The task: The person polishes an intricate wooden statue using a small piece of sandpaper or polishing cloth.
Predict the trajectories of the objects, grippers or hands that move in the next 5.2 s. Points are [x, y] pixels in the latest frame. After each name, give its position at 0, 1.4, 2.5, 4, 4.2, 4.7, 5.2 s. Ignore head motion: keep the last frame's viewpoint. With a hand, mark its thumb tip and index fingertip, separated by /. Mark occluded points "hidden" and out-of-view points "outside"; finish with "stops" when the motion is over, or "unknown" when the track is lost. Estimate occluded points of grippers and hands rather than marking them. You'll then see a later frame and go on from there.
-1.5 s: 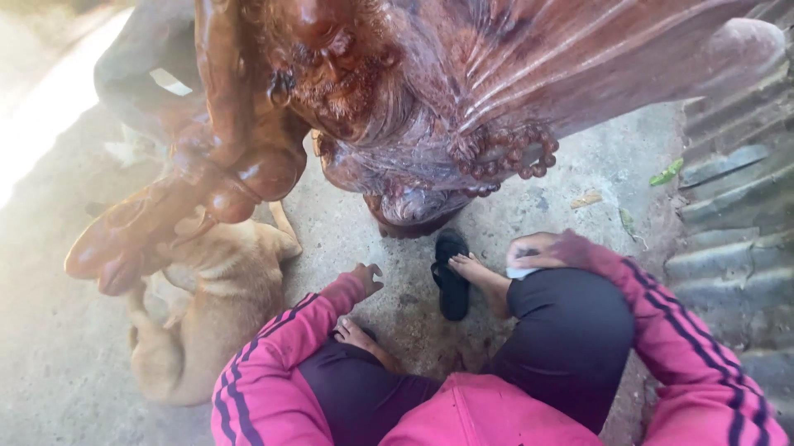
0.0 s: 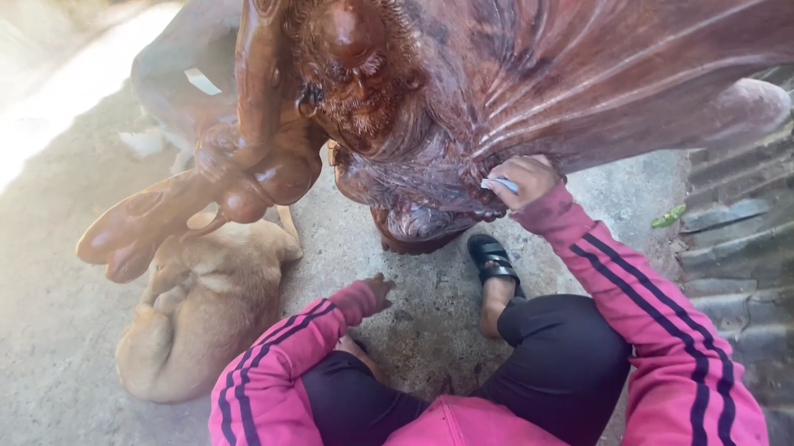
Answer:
small folded pale blue sandpaper: [500, 185] [465, 180] [480, 187] [473, 188] [488, 186] [503, 185] [496, 182]
left hand: [390, 303]/[394, 286] [402, 332]/[415, 314] [397, 327]/[408, 310] stops
right hand: [488, 183]/[490, 180] [467, 178]/[468, 176] [469, 177]/[475, 183] [468, 184]/[475, 190] [475, 179]/[477, 181] [489, 179]/[490, 180] [484, 176]/[486, 176]

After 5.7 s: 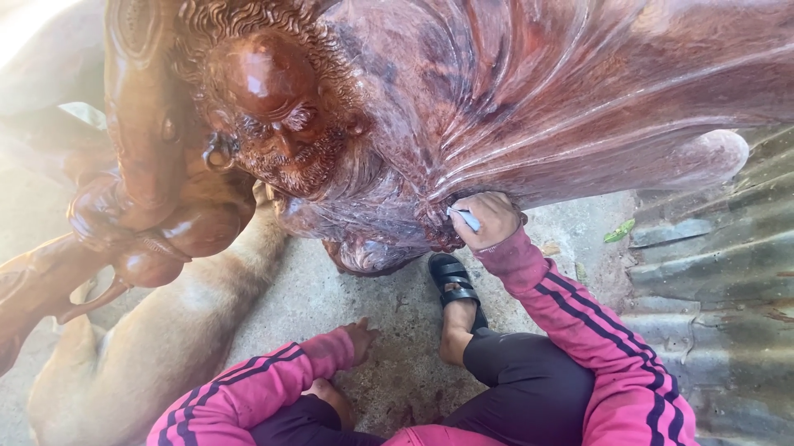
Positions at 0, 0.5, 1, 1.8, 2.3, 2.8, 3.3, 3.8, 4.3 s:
left hand: [359, 355]/[379, 336] [366, 356]/[378, 337] [367, 356]/[376, 338] [358, 355]/[378, 342] [354, 354]/[376, 341] [354, 353]/[375, 340] [357, 353]/[375, 335] [382, 357]/[380, 336] [364, 353]/[377, 333]

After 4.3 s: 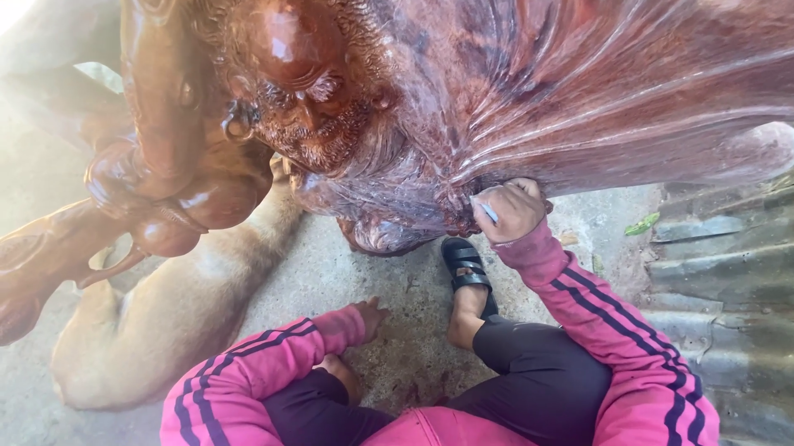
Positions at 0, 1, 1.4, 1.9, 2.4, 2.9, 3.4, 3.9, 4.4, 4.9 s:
small folded pale blue sandpaper: [485, 209] [481, 218] [495, 205] [490, 211] [485, 217] [484, 221] [485, 218] [466, 207] [454, 196] [492, 206]
right hand: [474, 200]/[477, 203] [473, 202]/[478, 211] [486, 197]/[481, 198] [482, 192]/[481, 202] [481, 203]/[482, 206] [472, 207]/[476, 213] [470, 210]/[474, 211] [453, 197]/[459, 203] [452, 196]/[458, 199] [475, 198]/[476, 200]

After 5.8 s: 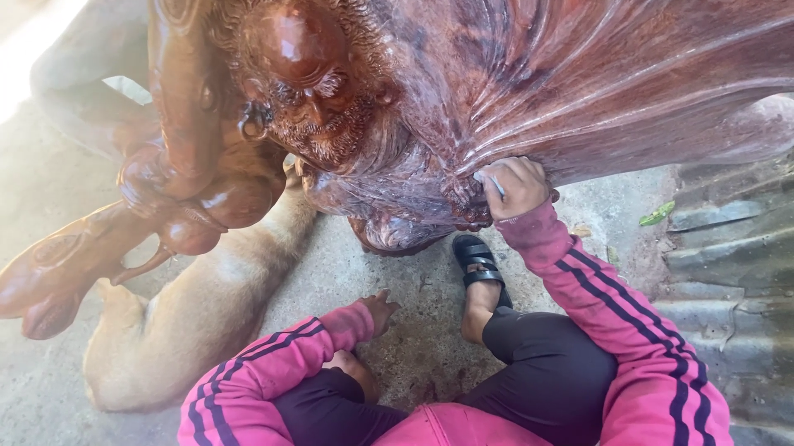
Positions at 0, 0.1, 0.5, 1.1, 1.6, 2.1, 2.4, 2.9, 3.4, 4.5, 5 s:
small folded pale blue sandpaper: [490, 182] [482, 180] [490, 181] [494, 185] [553, 161] [521, 164] [527, 177] [510, 173] [493, 169] [573, 183] [575, 184]
right hand: [482, 177]/[481, 175] [485, 180]/[484, 181] [483, 174]/[481, 174] [490, 180]/[493, 181] [547, 147]/[554, 154] [527, 154]/[527, 166] [529, 169]/[536, 178] [506, 157]/[518, 175] [492, 156]/[505, 172] [573, 173]/[581, 185] [573, 179]/[582, 187]

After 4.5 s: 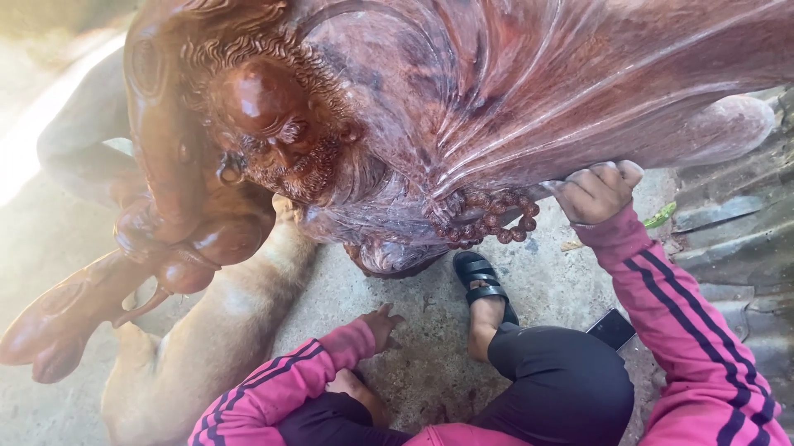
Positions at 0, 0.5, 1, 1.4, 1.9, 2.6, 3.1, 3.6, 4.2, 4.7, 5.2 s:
small folded pale blue sandpaper: [551, 187] [555, 186] [515, 205] [456, 205] [456, 205] [432, 256] [425, 295] [416, 301] [421, 305] stops
left hand: [398, 348]/[401, 321] [391, 342]/[397, 323] [398, 343]/[399, 322] [398, 344]/[398, 321] [390, 344]/[398, 319] [414, 302]/[421, 280] [429, 294]/[428, 280] [418, 305]/[422, 289] [415, 311]/[414, 302] [413, 312]/[407, 308] [410, 311]/[406, 307]
right hand: [549, 177]/[560, 188] [553, 182]/[563, 189] [503, 202]/[508, 199] [450, 201]/[454, 199] [459, 203]/[457, 202] [435, 253]/[433, 242] [427, 286]/[413, 289] [422, 301]/[408, 293] [415, 336]/[418, 309] [419, 325]/[418, 311] [419, 323]/[416, 316]

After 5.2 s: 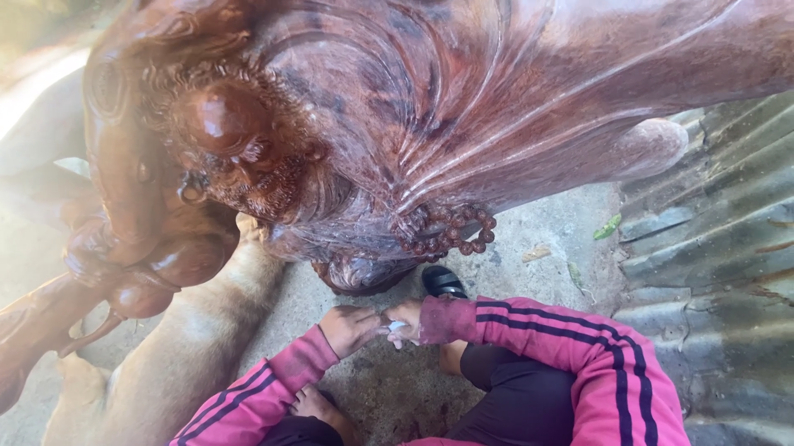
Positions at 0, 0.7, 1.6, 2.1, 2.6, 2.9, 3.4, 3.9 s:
small folded pale blue sandpaper: [395, 326] [393, 325] [385, 336] [430, 235] [427, 233] [437, 220] [427, 237] [444, 205]
left hand: [383, 329]/[379, 326] [382, 327]/[378, 323] [385, 326]/[391, 324] [388, 319]/[390, 311] [391, 320]/[391, 310] [392, 325]/[391, 315] stops
right hand: [393, 341]/[390, 334] [395, 340]/[392, 331] [397, 339]/[388, 331] [434, 237]/[442, 236] [436, 229]/[436, 228] [444, 221]/[445, 214] [439, 233]/[432, 236] [451, 209]/[454, 204]

